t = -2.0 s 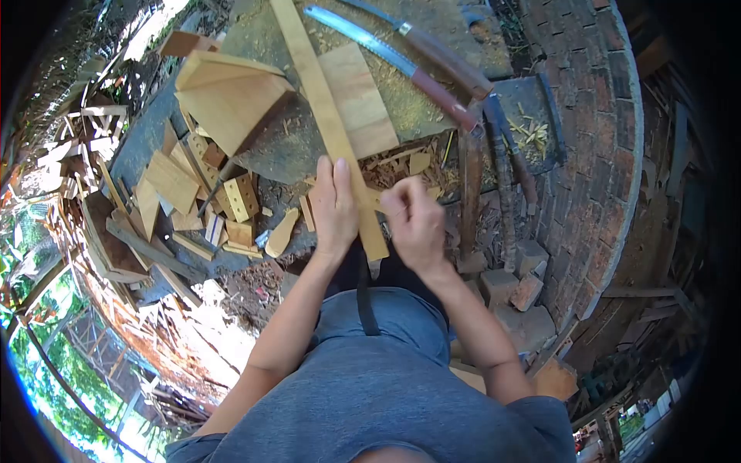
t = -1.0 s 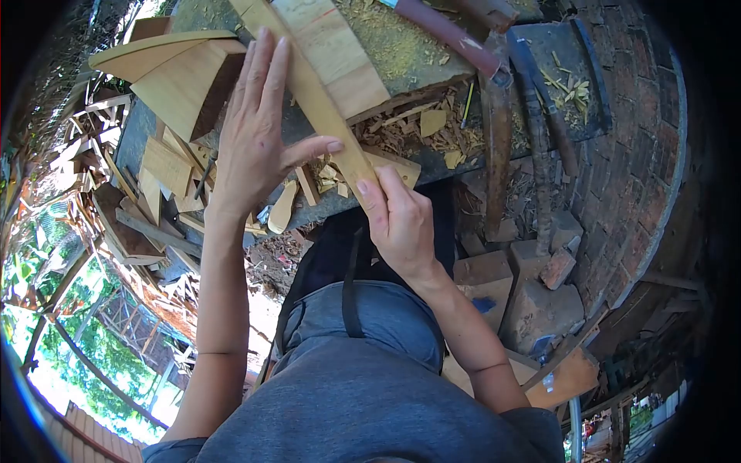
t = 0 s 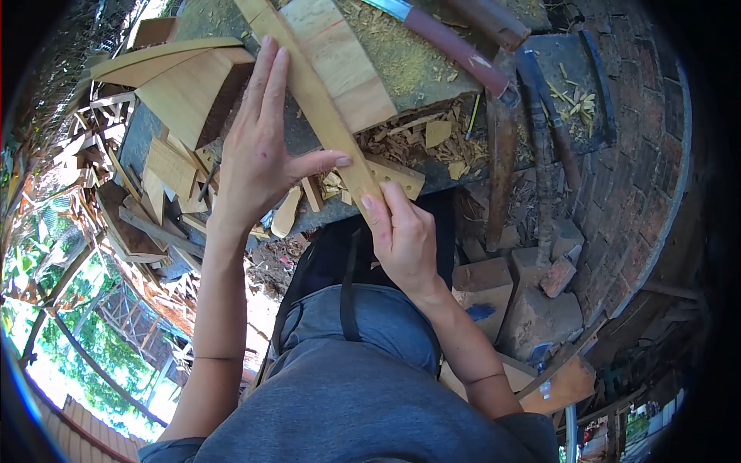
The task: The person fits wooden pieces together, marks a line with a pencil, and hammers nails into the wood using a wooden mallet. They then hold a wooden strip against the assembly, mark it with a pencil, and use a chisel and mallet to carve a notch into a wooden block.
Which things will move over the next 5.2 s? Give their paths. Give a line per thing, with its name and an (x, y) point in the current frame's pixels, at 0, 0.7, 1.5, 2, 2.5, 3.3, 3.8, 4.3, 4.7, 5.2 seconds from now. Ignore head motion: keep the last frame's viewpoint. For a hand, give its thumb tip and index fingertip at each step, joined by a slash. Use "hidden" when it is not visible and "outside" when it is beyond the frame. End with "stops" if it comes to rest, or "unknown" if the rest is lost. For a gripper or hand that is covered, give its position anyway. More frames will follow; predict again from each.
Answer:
yellow pencil: (474, 116) (474, 116) (474, 116) (474, 116) (474, 116) (474, 116) (474, 116) (474, 116) (438, 85) (365, 37)
right hand: (366, 197)/(376, 200) (365, 196)/(375, 203) (365, 196)/(373, 201) (361, 198)/(371, 203) (362, 197)/(374, 202) (365, 195)/(376, 199) (461, 151)/(457, 141) (476, 136)/(470, 128) (473, 131)/(467, 123) (345, 41)/(343, 27)

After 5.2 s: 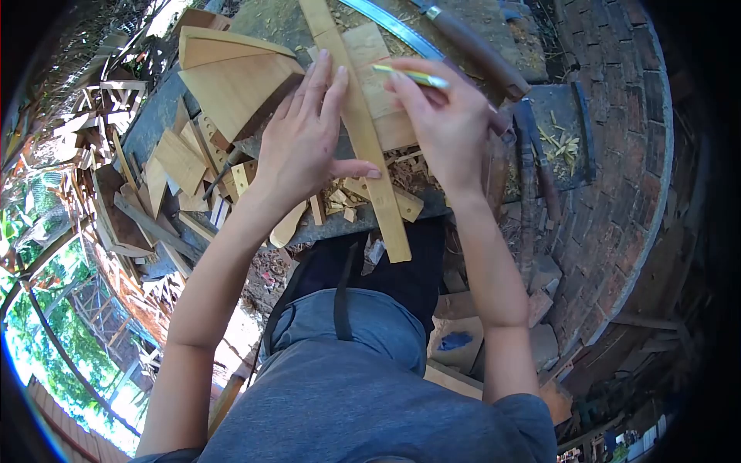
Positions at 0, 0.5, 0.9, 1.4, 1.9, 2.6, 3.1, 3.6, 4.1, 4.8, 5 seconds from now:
long thin wooden strip: (358, 118) (352, 119) (356, 123) (361, 133) (362, 129) (227, 123) (152, 197) (172, 186) (168, 189) stops
yellow pencil: (411, 76) (373, 24) (374, 27) (399, 101) (415, 119) hidden hidden (445, 173) stops
hand saw with red handle: (434, 54) (434, 54) (434, 54) (434, 54) (434, 54) (434, 54) (434, 54) (434, 54) (434, 54) (459, 63) (498, 110)
hand saw with brown handle: (456, 30) (456, 30) (456, 30) (456, 30) (456, 30) (456, 30) (456, 30) (456, 30) (467, 23) (208, 181) (216, 164)
left hand: (372, 174)/(341, 71) (372, 172)/(342, 65) (371, 171)/(343, 67) (372, 170)/(344, 68) (371, 167)/(343, 67) (335, 263)/(363, 212) (183, 212)/(195, 217) (193, 200)/(177, 198) (337, 214)/(342, 182) (214, 180)/(198, 182) (256, 180)/(253, 171)
right hand: (396, 76)/(395, 65) (359, 25)/(362, 23) (364, 22)/(368, 23) (385, 104)/(388, 98) (405, 122)/(405, 115) (333, 285)/(340, 264) (454, 161)/(462, 151) (470, 198)/(472, 188) (473, 65)/(500, 49) (478, 104)/(483, 75) (499, 141)/(504, 124)

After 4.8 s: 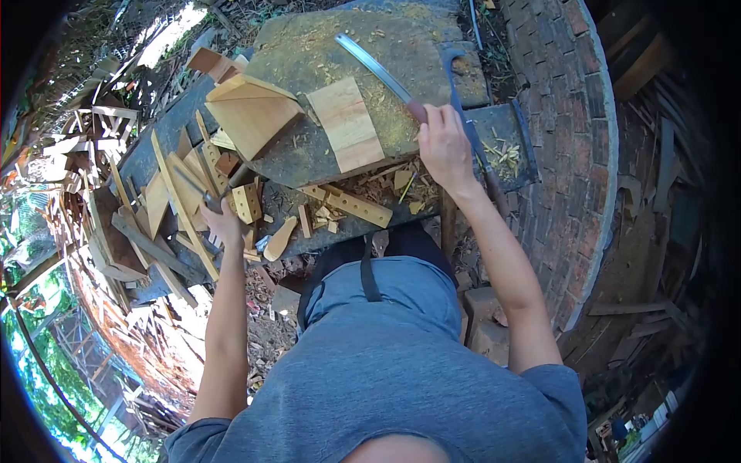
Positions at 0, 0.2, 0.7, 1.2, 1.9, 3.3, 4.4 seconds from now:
pale rectangular wooden board: (346, 124) (346, 124) (346, 124) (424, 117) (428, 89) (433, 87) (434, 87)
hand saw with red handle: (409, 102) (434, 130) (438, 172) (464, 136) (473, 110) (447, 146) (452, 136)
hand saw with brown handle: (210, 201) (225, 182) (231, 182) (231, 182) (231, 182) (231, 182) hidden
left hand: (219, 199)/(204, 200) (264, 192)/(260, 186) (348, 166)/(354, 172) (415, 159)/(417, 169) (425, 133)/(404, 56) (422, 123)/(407, 47) (420, 124)/(412, 48)
right hand: (423, 128)/(426, 108) (437, 150)/(441, 139) (429, 179)/(429, 183) (449, 144)/(445, 146) (455, 119)/(454, 121) (451, 165)/(448, 160) (451, 157)/(453, 159)

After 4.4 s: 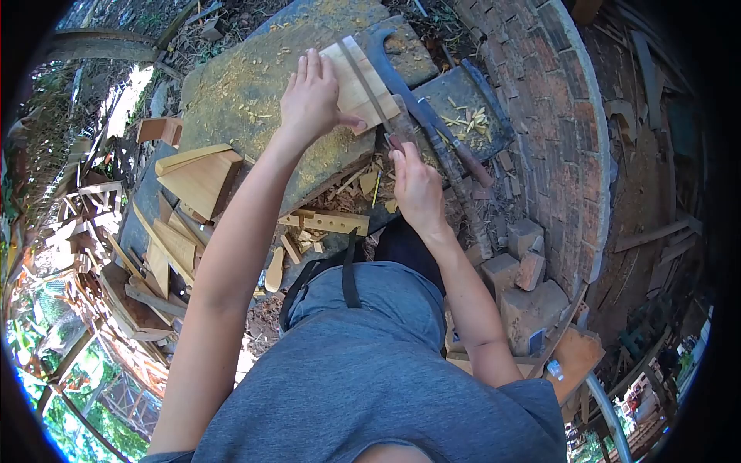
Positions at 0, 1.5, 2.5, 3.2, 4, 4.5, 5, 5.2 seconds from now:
hand saw with red handle: (389, 131) (374, 125) (374, 129) (377, 136) (378, 137) (379, 138) (382, 144) (387, 141)

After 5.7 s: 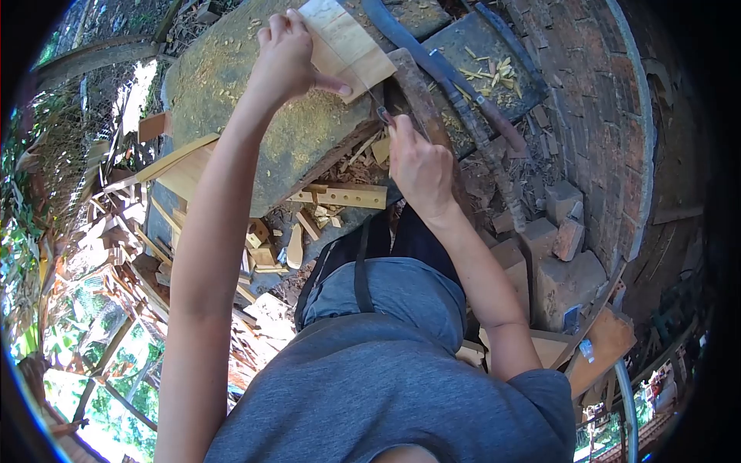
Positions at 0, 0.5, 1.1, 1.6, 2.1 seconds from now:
right hand: (390, 133)/(398, 126) (400, 135)/(410, 138) (391, 125)/(402, 128) (390, 120)/(399, 122) (393, 122)/(404, 125)

